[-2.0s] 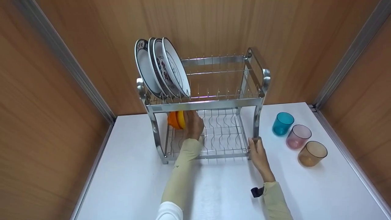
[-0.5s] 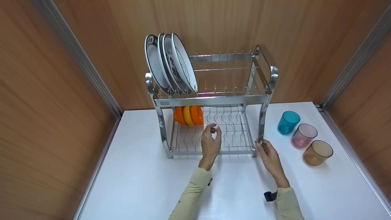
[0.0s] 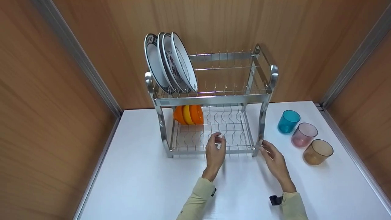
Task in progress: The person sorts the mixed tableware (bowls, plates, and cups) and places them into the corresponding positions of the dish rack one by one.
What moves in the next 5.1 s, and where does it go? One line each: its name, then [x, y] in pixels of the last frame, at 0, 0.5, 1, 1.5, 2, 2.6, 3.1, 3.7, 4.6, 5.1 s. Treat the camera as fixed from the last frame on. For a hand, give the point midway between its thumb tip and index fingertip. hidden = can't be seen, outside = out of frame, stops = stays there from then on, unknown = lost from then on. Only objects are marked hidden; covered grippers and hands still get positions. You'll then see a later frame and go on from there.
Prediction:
amber translucent cup: [318, 152] [318, 152] [318, 152] [317, 151] [315, 153] [295, 161] [280, 164] [264, 166] [253, 162] [245, 161]
left hand: [220, 136] [227, 144] [232, 151] [235, 155] [237, 157] [242, 159] [244, 160] [248, 160] [240, 153] [236, 146]
right hand: [259, 145] [277, 145] [301, 145] [317, 143] [314, 145] [295, 152] [281, 154] [267, 155] [261, 155] [252, 162]

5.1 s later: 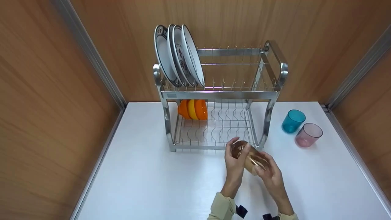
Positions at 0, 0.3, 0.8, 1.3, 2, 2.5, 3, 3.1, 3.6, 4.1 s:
amber translucent cup: [250, 157] [251, 156] [255, 152] [252, 148] [250, 141] [240, 133] [231, 125] [230, 124] [224, 117] [221, 113]
left hand: [240, 143] [251, 145] [254, 147] [252, 144] [251, 138] [240, 130] [230, 121] [230, 120] [223, 115] [220, 111]
right hand: [256, 159] [250, 160] [251, 154] [248, 150] [248, 145] [251, 142] [259, 135] [260, 134] [260, 131] [259, 131]

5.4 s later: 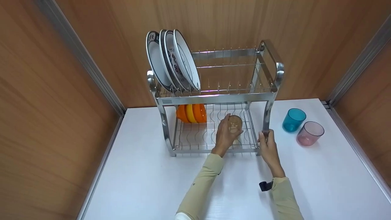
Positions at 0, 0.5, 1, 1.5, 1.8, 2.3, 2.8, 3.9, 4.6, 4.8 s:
left hand: [233, 122] [232, 124] [232, 122] [230, 123] [228, 128] [236, 134] [249, 139] [268, 144] [274, 144] [276, 144]
right hand: [258, 134] [258, 134] [258, 135] [260, 135] [266, 136] [280, 134] [297, 131] [308, 128] stops

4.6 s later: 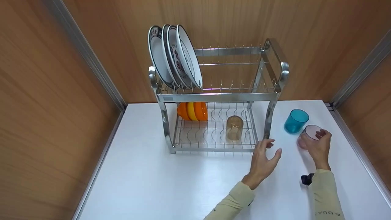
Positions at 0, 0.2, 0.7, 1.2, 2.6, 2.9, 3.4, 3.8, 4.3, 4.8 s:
pink translucent cup: [310, 137] [309, 137] [299, 143] [293, 145] [275, 145] [267, 145] [251, 146] [248, 146] [241, 148] [234, 143]
left hand: [275, 145] [277, 145] [282, 143] [288, 140] [268, 139] [260, 138] [244, 134] [248, 136] [245, 141] [238, 138]
right hand: [310, 132] [310, 132] [303, 136] [297, 139] [282, 139] [277, 140] [257, 150] [248, 153] [238, 155] [233, 152]

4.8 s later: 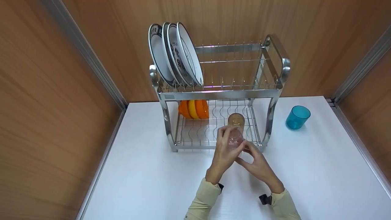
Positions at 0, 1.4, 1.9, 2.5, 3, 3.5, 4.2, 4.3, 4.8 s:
pink translucent cup: [236, 141] [213, 126] stops
left hand: [240, 135] [216, 121] [215, 120] [214, 118] [212, 116] [210, 117] [210, 126] [211, 128] [221, 135]
right hand: [235, 149] [274, 141] [285, 136] [295, 128] [300, 122] [302, 119] [299, 116] stops

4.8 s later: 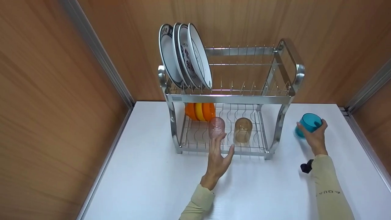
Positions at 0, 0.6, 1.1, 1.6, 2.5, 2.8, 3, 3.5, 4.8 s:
teal translucent cup: [309, 125] [308, 126] [311, 132] [310, 139] [296, 153] [290, 156] [288, 156] [291, 156] [260, 162]
left hand: [227, 140] [238, 147] [245, 152] [258, 156] [275, 159] [280, 159] [283, 160] [286, 158] [255, 153]
right hand: [310, 122] [310, 124] [312, 129] [311, 135] [297, 148] [291, 150] [288, 150] [295, 149] [268, 160]

